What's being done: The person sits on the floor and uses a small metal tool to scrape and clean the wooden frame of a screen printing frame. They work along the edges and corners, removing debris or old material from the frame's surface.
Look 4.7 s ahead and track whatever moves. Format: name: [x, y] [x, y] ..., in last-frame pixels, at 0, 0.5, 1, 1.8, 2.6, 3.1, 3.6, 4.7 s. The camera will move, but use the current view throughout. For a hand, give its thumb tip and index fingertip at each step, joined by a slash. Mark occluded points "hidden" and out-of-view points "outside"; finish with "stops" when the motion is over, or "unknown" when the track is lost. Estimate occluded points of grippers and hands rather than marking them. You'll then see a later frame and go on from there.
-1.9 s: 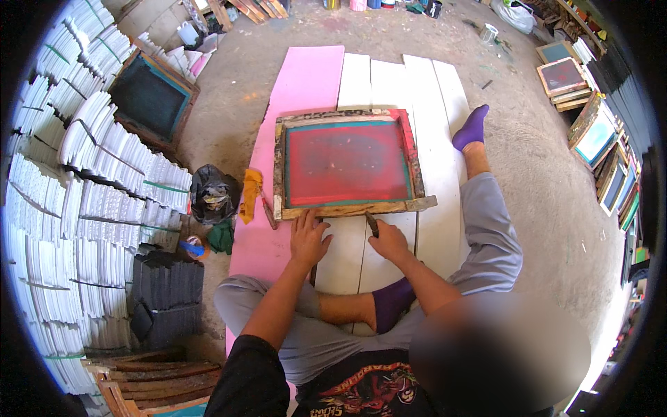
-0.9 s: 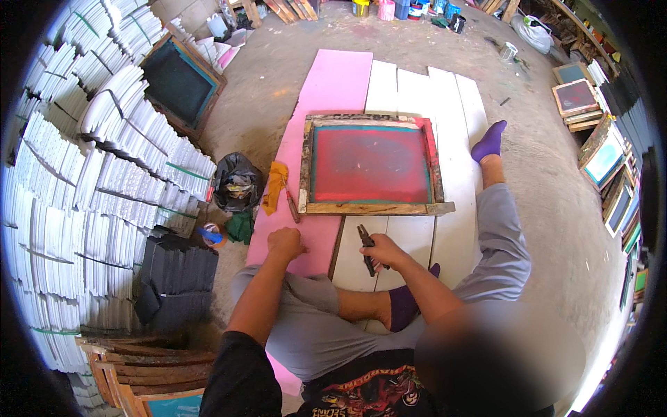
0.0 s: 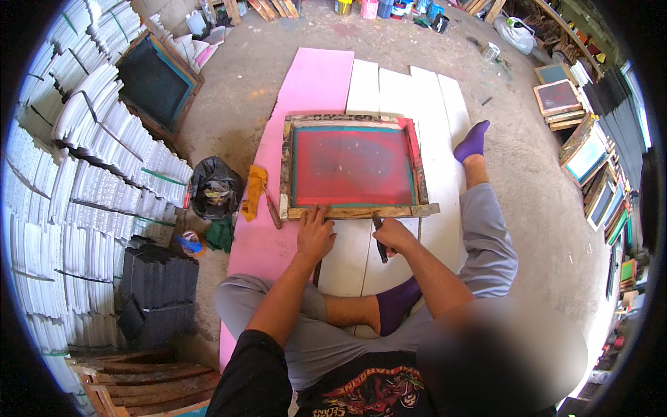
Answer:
right hand: [379, 234]/[384, 241] [376, 232]/[378, 232] [370, 242]/[374, 242] [370, 238]/[373, 240] [378, 234]/[386, 238] [374, 235]/[372, 241] [369, 236]/[369, 243] [365, 233]/[366, 240]

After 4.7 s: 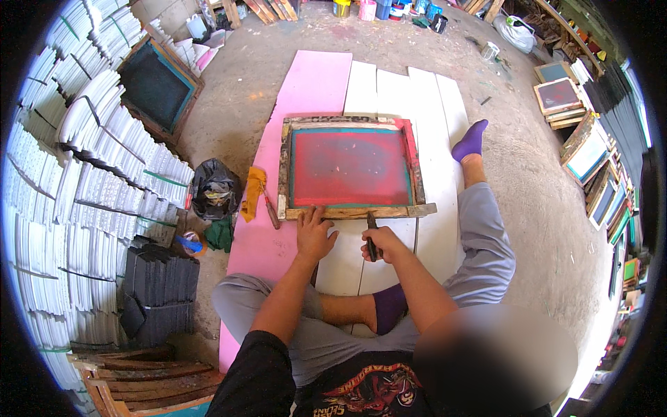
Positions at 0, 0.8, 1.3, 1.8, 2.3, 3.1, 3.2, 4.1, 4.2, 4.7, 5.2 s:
dark metal pliers: [372, 234] [368, 232] [306, 255] [339, 243] [373, 229] [374, 222] [374, 223] [315, 251] [307, 252] [358, 237] [372, 230]
left hand: [335, 233]/[330, 226] [335, 228]/[330, 221] [291, 239]/[292, 246] [288, 245]/[280, 244] [317, 233]/[315, 213] [320, 232]/[317, 212] [320, 232]/[316, 212] [300, 241]/[299, 236] [292, 241]/[289, 240] [293, 252]/[283, 244] [322, 239]/[317, 228]
right hand: [363, 233]/[364, 240] [366, 240]/[373, 240] [303, 264]/[312, 263] [332, 246]/[343, 250] [367, 230]/[374, 238] [373, 229]/[379, 229] [372, 229]/[378, 229] [312, 260]/[318, 264] [304, 261]/[311, 265] [351, 237]/[361, 247] [372, 232]/[375, 238]

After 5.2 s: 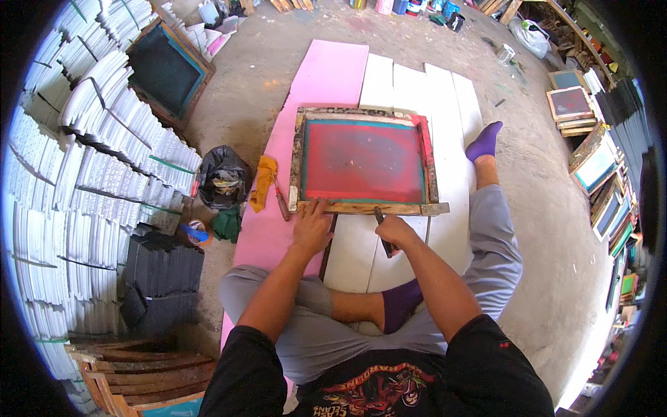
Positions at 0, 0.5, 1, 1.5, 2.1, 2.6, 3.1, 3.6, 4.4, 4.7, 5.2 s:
dark metal pliers: [382, 226] [383, 225] [388, 229] [396, 227] [383, 227] [367, 238] [302, 255] [370, 231] [372, 228] [371, 227] [365, 234]
left hand: [331, 234]/[326, 221] [335, 233]/[330, 222] [337, 230]/[331, 222] [340, 230]/[333, 218] [338, 230]/[330, 221] [332, 227]/[330, 216] [284, 242]/[281, 240] [300, 242]/[295, 230] [325, 230]/[324, 212] stops
right hand: [382, 228]/[385, 235] [384, 231]/[389, 229] [382, 231]/[393, 238] [386, 226]/[393, 229] [381, 234]/[387, 232] [362, 245]/[366, 245] [299, 263]/[306, 261] [363, 232]/[369, 233] [368, 228]/[371, 230] [367, 231]/[372, 234] [360, 233]/[360, 236]

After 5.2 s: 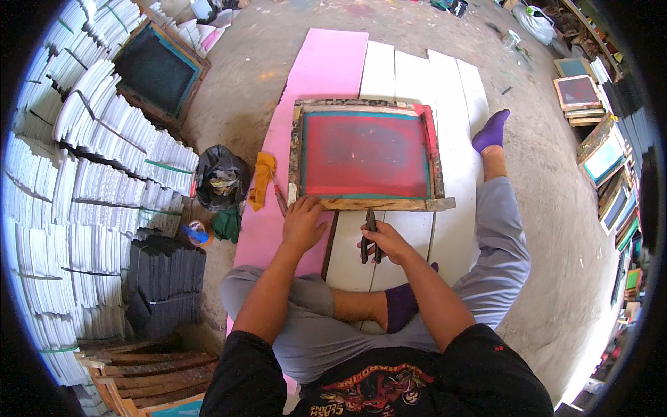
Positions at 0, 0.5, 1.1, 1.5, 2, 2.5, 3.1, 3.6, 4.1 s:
dark metal pliers: [370, 229] [375, 226] [380, 222] [377, 221] [374, 216] [324, 239] [334, 237] [379, 220] [385, 218]
left hand: [324, 224]/[322, 208] [325, 223]/[323, 207] [326, 223]/[324, 207] [328, 222]/[325, 208] [328, 221]/[324, 206] [306, 221]/[303, 226] [290, 227]/[282, 227] [324, 225]/[322, 213] [324, 225]/[321, 215]
right hand: [364, 229]/[365, 231] [372, 227]/[372, 228] [373, 228]/[380, 233] [371, 226]/[373, 227] [370, 225]/[375, 226] [326, 248]/[331, 242] [327, 239]/[331, 246] [371, 220]/[376, 224] [378, 218]/[385, 224]

